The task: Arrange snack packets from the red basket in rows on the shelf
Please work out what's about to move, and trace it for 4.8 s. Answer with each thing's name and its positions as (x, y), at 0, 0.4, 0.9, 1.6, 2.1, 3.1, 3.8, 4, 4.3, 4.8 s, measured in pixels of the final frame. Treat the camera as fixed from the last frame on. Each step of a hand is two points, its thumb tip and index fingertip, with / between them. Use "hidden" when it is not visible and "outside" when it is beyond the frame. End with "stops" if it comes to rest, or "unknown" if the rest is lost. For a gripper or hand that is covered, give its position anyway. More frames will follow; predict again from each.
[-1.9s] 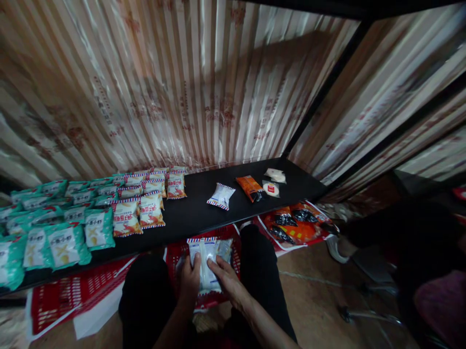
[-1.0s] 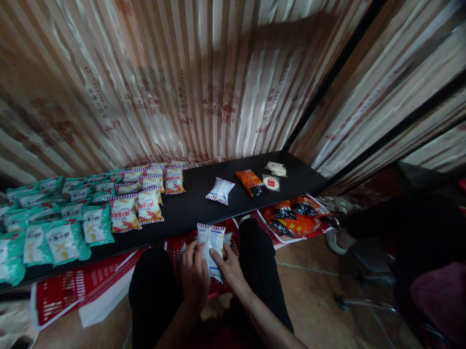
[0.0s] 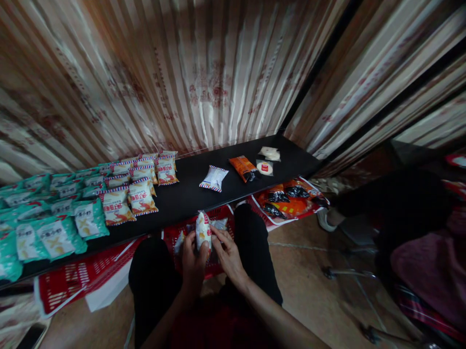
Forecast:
white and orange snack packet with striped edges: (203, 233) (201, 235) (194, 235) (191, 229) (184, 234) (179, 206) (175, 189) (173, 186) (170, 183) (167, 179)
left hand: (204, 242)/(198, 233) (204, 245)/(197, 234) (191, 242)/(191, 234) (190, 245)/(190, 233) (178, 224)/(181, 222) (174, 226)/(171, 214) (175, 217)/(171, 201) (174, 212)/(171, 197) (173, 208)/(169, 193) (172, 205)/(167, 191)
right hand: (213, 236)/(208, 226) (208, 238)/(206, 227) (203, 237)/(208, 224) (197, 233)/(199, 226) (190, 238)/(193, 230) (180, 210)/(183, 208) (178, 194)/(178, 192) (177, 192)/(178, 189) (175, 188)/(174, 186) (171, 185)/(171, 181)

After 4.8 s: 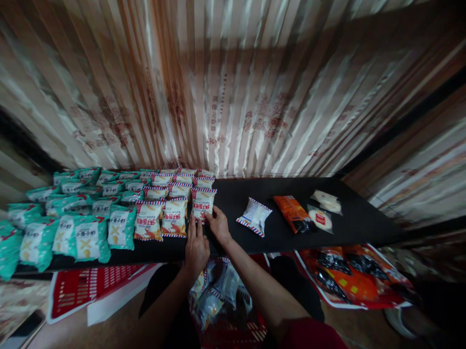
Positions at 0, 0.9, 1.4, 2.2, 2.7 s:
left hand: (203, 237)/(201, 219) (203, 237)/(203, 219) (205, 236)/(204, 220) (204, 236)/(203, 220) (206, 243)/(206, 230)
right hand: (206, 213)/(205, 207) (206, 212)/(209, 199) (207, 213)/(209, 200) (206, 220)/(210, 208) (212, 235)/(211, 222)

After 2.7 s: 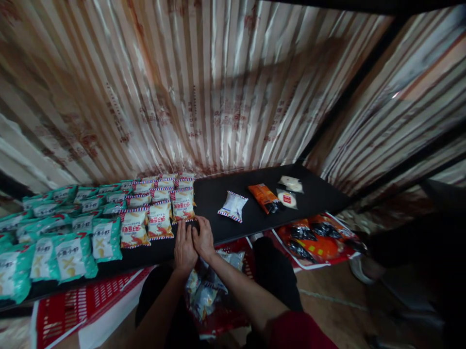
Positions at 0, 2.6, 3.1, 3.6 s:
white and orange snack packet with striped edges: hidden (215, 276) (213, 280) (216, 286)
left hand: (192, 237)/(191, 225) (210, 279)/(208, 278) (208, 283)/(208, 283) (210, 288)/(210, 289)
right hand: (197, 229)/(195, 217) (218, 290)/(215, 284) unknown

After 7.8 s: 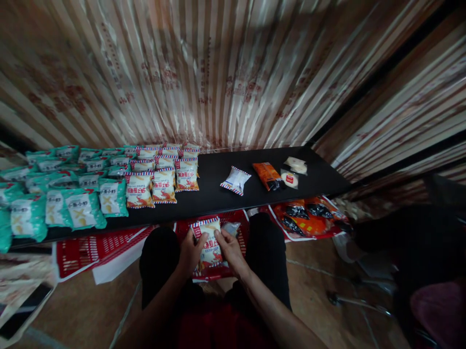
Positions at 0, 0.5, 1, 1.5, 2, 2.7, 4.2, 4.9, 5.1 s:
white and orange snack packet with striped edges: (208, 242) (203, 229) (201, 212) (199, 197) (194, 186) (187, 184) stops
left hand: (206, 235)/(202, 233) (200, 221)/(199, 217) (196, 222)/(196, 216) (192, 214)/(189, 204) (195, 218)/(192, 202) (190, 214)/(189, 198) (188, 212)/(188, 196) (186, 208)/(186, 193) (186, 204)/(185, 189)
right hand: (216, 232)/(210, 231) (208, 229)/(203, 226) (204, 215)/(202, 213) (199, 204)/(200, 200) (193, 194)/(196, 188) (189, 190)/(194, 177) stops

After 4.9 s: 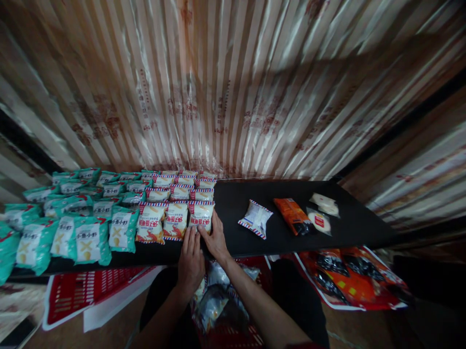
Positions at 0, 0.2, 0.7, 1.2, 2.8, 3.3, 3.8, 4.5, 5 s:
left hand: (199, 251)/(201, 233) (199, 245)/(200, 228) (202, 238)/(202, 220) (202, 234)/(203, 218) (200, 233)/(204, 218) (201, 233)/(204, 218) (201, 234)/(203, 218) (197, 234)/(198, 217) (156, 240)/(146, 225)
right hand: (201, 226)/(211, 209) (201, 225)/(209, 209) (205, 220)/(208, 207) (217, 206)/(216, 199) (221, 178)/(207, 181) (221, 177)/(207, 179) unknown

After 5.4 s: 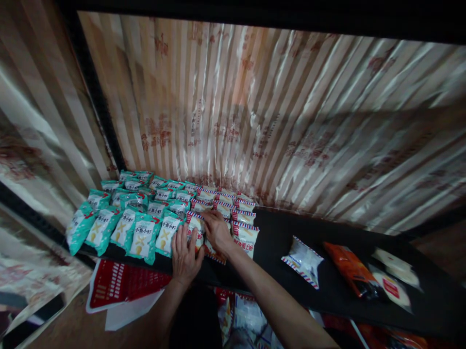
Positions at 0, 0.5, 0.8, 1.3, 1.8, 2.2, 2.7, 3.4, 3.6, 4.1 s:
left hand: (200, 246)/(196, 228) (199, 244)/(188, 226) stops
right hand: (204, 222)/(196, 214) (198, 218)/(192, 214) (197, 215)/(192, 213) (202, 207)/(198, 205) (202, 203)/(202, 205) (202, 202)/(201, 204) (200, 201)/(200, 203) (209, 192)/(209, 194) stops

